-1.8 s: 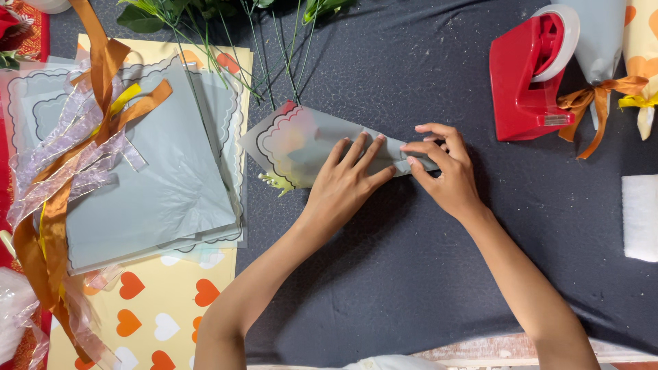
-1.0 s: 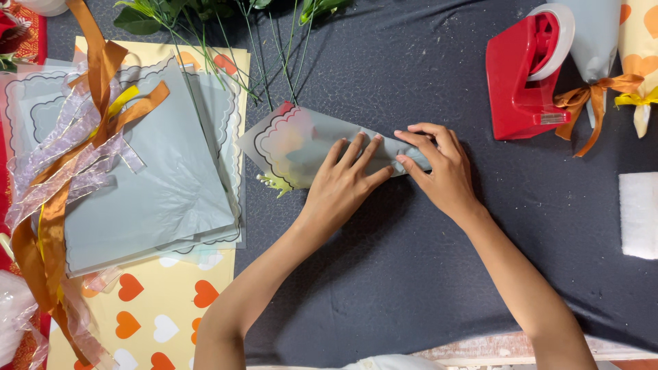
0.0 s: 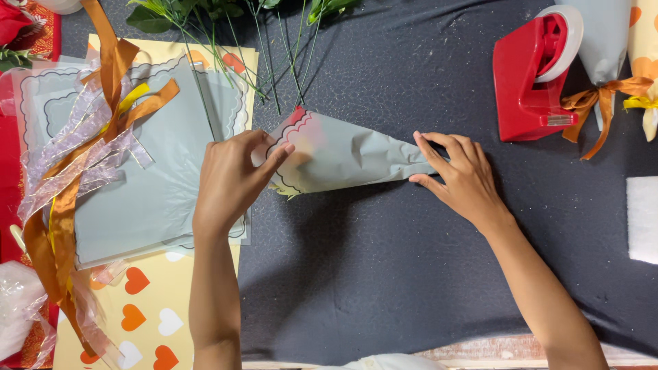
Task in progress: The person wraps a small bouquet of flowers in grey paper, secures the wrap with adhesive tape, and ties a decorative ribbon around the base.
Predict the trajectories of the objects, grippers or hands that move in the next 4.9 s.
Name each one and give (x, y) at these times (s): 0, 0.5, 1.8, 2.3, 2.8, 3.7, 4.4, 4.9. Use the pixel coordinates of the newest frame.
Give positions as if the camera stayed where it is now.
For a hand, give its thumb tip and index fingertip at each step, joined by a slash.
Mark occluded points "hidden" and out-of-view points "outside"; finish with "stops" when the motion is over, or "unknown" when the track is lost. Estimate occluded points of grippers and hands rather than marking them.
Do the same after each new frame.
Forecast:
flower bouquet in grey paper cone: (335, 153) (335, 151) (342, 138) (342, 138) (343, 139) (343, 137) (337, 134) (336, 134)
strip of clear adhesive tape: hidden hidden (554, 89) (573, 88) (557, 147) (491, 194) (377, 161) (374, 160)
left hand: (291, 146)/(274, 156) (283, 142)/(281, 155) (308, 176)/(291, 169) (308, 178)/(291, 172) (308, 177)/(291, 171) (307, 176)/(287, 165) (321, 167)/(307, 159) (320, 168)/(314, 159)
right hand: (411, 175)/(411, 138) (415, 172)/(412, 138) (567, 76)/(542, 87) (590, 109)/(587, 118) (557, 157)/(550, 165) (495, 188)/(486, 198) (380, 157)/(392, 166) (378, 157)/(391, 166)

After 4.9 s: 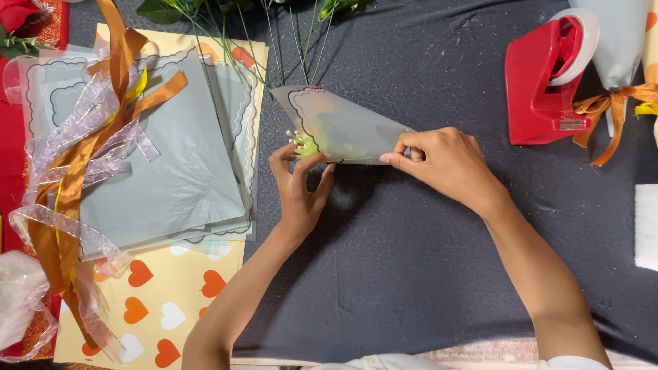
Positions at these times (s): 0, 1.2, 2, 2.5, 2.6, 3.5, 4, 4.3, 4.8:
left hand: (330, 165)/(325, 156) (334, 165)/(328, 156) (369, 152)/(328, 155) (372, 160)/(330, 155) (369, 156)/(330, 154) stops

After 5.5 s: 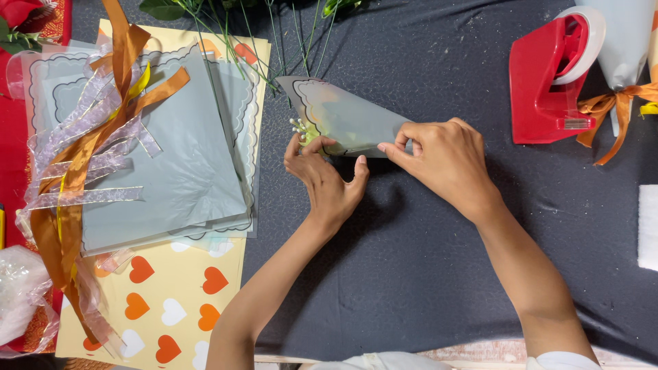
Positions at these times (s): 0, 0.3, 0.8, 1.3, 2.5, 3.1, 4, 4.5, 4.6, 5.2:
flower bouquet in grey paper cone: (349, 121) (349, 121) (350, 121) (349, 122) (350, 124) (351, 124) (352, 125) (352, 126) (352, 125) (381, 121)
left hand: (365, 157)/(332, 149) (359, 150)/(330, 146) (359, 149)/(331, 147) (368, 149)/(330, 146) (368, 148)/(331, 151) (369, 149)/(330, 149) (368, 150)/(331, 149) (368, 150)/(331, 150) (367, 150)/(331, 151) (337, 177)/(300, 154)
right hand: (386, 146)/(409, 159) (387, 146)/(411, 159) (386, 151)/(409, 162) (388, 146)/(413, 158) (399, 145)/(412, 126) (418, 152)/(418, 146) (420, 147)/(422, 135) (431, 142)/(431, 130) (436, 136)/(433, 128) (418, 190)/(416, 172)

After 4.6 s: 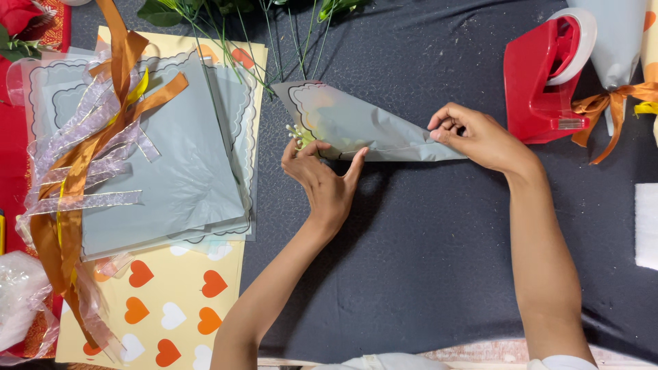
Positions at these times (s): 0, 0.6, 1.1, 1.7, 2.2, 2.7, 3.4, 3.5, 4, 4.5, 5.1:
flower bouquet in grey paper cone: (349, 127) (378, 123) (373, 155) (401, 157) (444, 202) (414, 220) (387, 236) (384, 235) (397, 237) (418, 226) (402, 250)
left hand: (364, 152)/(328, 153) (334, 178)/(297, 157) (381, 218)/(373, 202) (380, 239)/(361, 208) (376, 276)/(356, 185) (374, 257)/(378, 161) (353, 218)/(353, 163) (355, 214)/(337, 159) (359, 252)/(355, 170) (375, 287)/(339, 176) (355, 226)/(322, 186)
right hand: (432, 137)/(429, 129) (415, 191)/(413, 173) (402, 208)/(395, 188) (448, 73)/(435, 86) (478, 104)/(438, 118) (554, 204)/(555, 167) (441, 265)/(420, 244) (436, 271)/(412, 242) (424, 297)/(441, 208) (456, 280)/(475, 191) (454, 278)/(441, 260)

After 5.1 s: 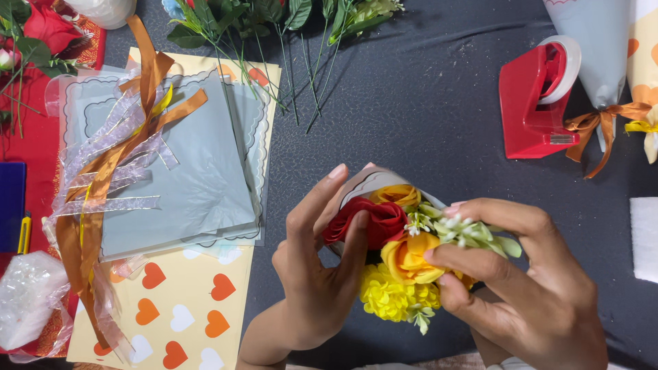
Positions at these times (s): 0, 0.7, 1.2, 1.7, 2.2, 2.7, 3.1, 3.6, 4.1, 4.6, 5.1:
flower bouquet in grey paper cone: (403, 245) (408, 211) (397, 181) (409, 162) (379, 149) (374, 149) stops
left hand: (361, 219)/(333, 182) (395, 262)/(357, 154) (348, 215)/(318, 120) (351, 173)/(348, 104) (335, 118)/(326, 92) (394, 163)/(336, 120) (398, 210)/(357, 169) (391, 211)/(361, 175) (371, 141)/(340, 107) (349, 127)/(332, 97) (346, 127)/(331, 96)
right hand: (448, 266)/(437, 250) (486, 209)/(478, 173) (436, 227)/(450, 121) (464, 152)/(466, 114) (426, 98)/(429, 72) (412, 107)/(406, 104) (386, 107)/(385, 103) (379, 106)/(383, 103) (428, 117)/(420, 98) (408, 121)/(409, 96) (409, 124)/(413, 97)

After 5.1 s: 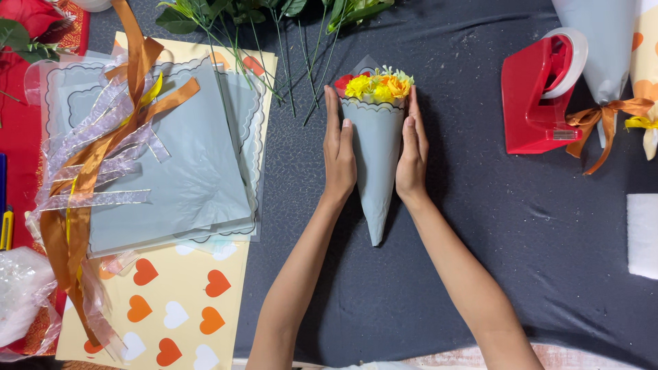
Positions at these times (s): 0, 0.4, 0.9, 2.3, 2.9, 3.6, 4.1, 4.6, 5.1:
left hand: (345, 120)/(329, 87) (354, 120)/(336, 88) (359, 122)/(344, 88) (388, 133)/(338, 86) (383, 130)/(336, 88) (364, 125)/(343, 90) (362, 126)/(341, 91) (361, 123)/(341, 90) (362, 128)/(345, 93)

